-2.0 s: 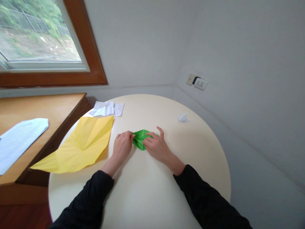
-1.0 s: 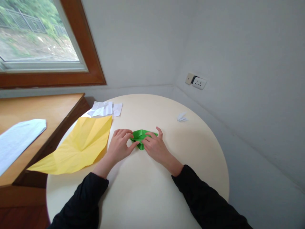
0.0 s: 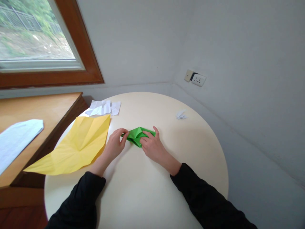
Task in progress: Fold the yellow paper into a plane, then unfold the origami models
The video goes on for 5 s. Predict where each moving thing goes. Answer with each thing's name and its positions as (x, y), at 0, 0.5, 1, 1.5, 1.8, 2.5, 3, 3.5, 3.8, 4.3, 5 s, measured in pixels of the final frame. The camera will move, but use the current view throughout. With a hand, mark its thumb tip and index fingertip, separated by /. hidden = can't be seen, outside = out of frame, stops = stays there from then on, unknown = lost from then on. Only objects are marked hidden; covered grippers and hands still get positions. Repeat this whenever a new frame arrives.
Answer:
green origami paper: (138, 136) (134, 136) (134, 136) (139, 136) (144, 134) (143, 135) (138, 133) (140, 132) (138, 130) (129, 130) (124, 141)
left hand: (128, 133)/(129, 135) (119, 128)/(118, 131) (115, 128)/(115, 130) (118, 128)/(116, 129) (136, 139)/(135, 131) (139, 138)/(133, 130) (131, 134)/(130, 131) (128, 132)/(129, 129) (126, 128)/(129, 128) (118, 128)/(124, 127) (111, 126)/(122, 128)
right hand: (143, 143)/(141, 146) (142, 143)/(139, 144) (147, 137)/(143, 133) (154, 127)/(158, 132) (156, 127)/(160, 131) (155, 128)/(156, 130) (150, 134)/(147, 137) (152, 131)/(151, 127) (153, 131)/(152, 132) (151, 136)/(148, 137) (134, 165)/(131, 168)

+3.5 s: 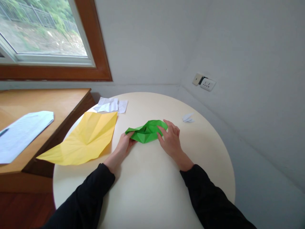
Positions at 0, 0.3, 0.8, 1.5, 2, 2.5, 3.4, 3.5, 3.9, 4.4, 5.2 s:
green origami paper: (147, 132) (145, 130) (136, 128) (131, 139) (135, 137) (140, 133) (146, 131) (148, 135) (148, 146) (150, 145) (148, 138)
left hand: (135, 131)/(136, 128) (133, 127)/(136, 127) (125, 126)/(131, 125) (118, 123)/(129, 126) (119, 123)/(124, 125) (128, 132)/(131, 124) (130, 130)/(131, 124) (131, 130)/(132, 125) (135, 131)/(135, 127) (135, 131)/(132, 124) (135, 131)/(137, 131)
right hand: (158, 132)/(157, 127) (160, 132)/(158, 133) (159, 137)/(155, 137) (140, 163)/(137, 166) (146, 157)/(145, 160) (147, 152)/(146, 148) (169, 125)/(167, 121) (172, 123)/(168, 120) (166, 131)/(160, 121) (163, 136)/(156, 125) (160, 134)/(154, 130)

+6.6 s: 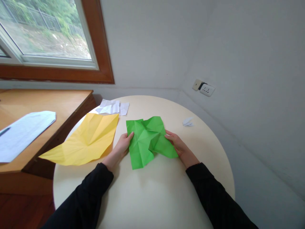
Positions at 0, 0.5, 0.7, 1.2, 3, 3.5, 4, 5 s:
green origami paper: (148, 139) (149, 141) (149, 141) (150, 144) (153, 154) (160, 146) (148, 141) (156, 144)
left hand: (135, 133)/(138, 134) (133, 133)/(136, 135) (133, 133)/(136, 135) (134, 133)/(136, 135) (150, 138)/(150, 141) (146, 139)/(149, 133) (137, 134)/(142, 131) (135, 136)/(132, 126)

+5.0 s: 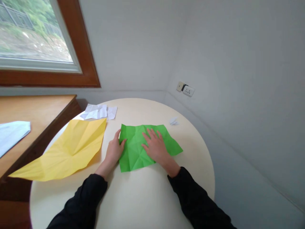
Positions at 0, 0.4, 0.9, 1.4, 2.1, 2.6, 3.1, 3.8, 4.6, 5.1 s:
left hand: (125, 139)/(120, 130) (128, 144)/(132, 135) (135, 157)/(135, 146) (137, 157)/(134, 147) (137, 157)/(134, 146) (137, 157)/(134, 146) (132, 149)/(127, 140) (144, 154)/(136, 141) (147, 161)/(146, 148) (144, 180)/(149, 166)
right hand: (144, 142)/(143, 133) (136, 147)/(137, 137) (136, 147)/(136, 136) (140, 144)/(139, 135) (154, 138)/(154, 130) unknown

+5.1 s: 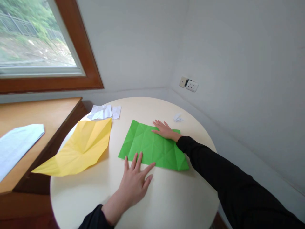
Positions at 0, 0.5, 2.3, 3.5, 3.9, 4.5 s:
green origami paper: (154, 146) (159, 150) hidden (83, 102) (102, 105) (103, 110)
yellow creased paper sheet: (81, 148) (81, 148) (81, 148) (88, 115) (107, 112) (107, 115)
left hand: (150, 175)/(154, 162) (140, 186)/(145, 168) (86, 183)/(92, 179) (75, 116)/(73, 115) (96, 117)/(96, 116) (85, 114)/(80, 111)
right hand: (151, 131)/(152, 122) (156, 136)/(156, 132) unknown

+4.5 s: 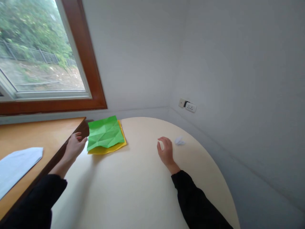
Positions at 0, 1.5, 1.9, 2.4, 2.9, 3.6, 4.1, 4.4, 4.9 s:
small white origami model: (179, 142) (133, 160) (132, 161) (129, 160) (130, 160) (133, 161) stops
left hand: (87, 138)/(81, 135) (132, 164)/(135, 159) (133, 165)/(136, 162) (131, 163)/(135, 158) (130, 163)/(134, 160) (133, 165)/(134, 158) (131, 163)/(131, 157) (131, 163)/(132, 157) (132, 162)/(132, 159)
right hand: (159, 143)/(157, 140) (140, 166)/(132, 162) (140, 166)/(133, 162) (137, 173)/(130, 162) (135, 174)/(130, 161) (138, 164)/(134, 164) (136, 167)/(134, 167) (137, 166)/(135, 167) (137, 164)/(138, 161)

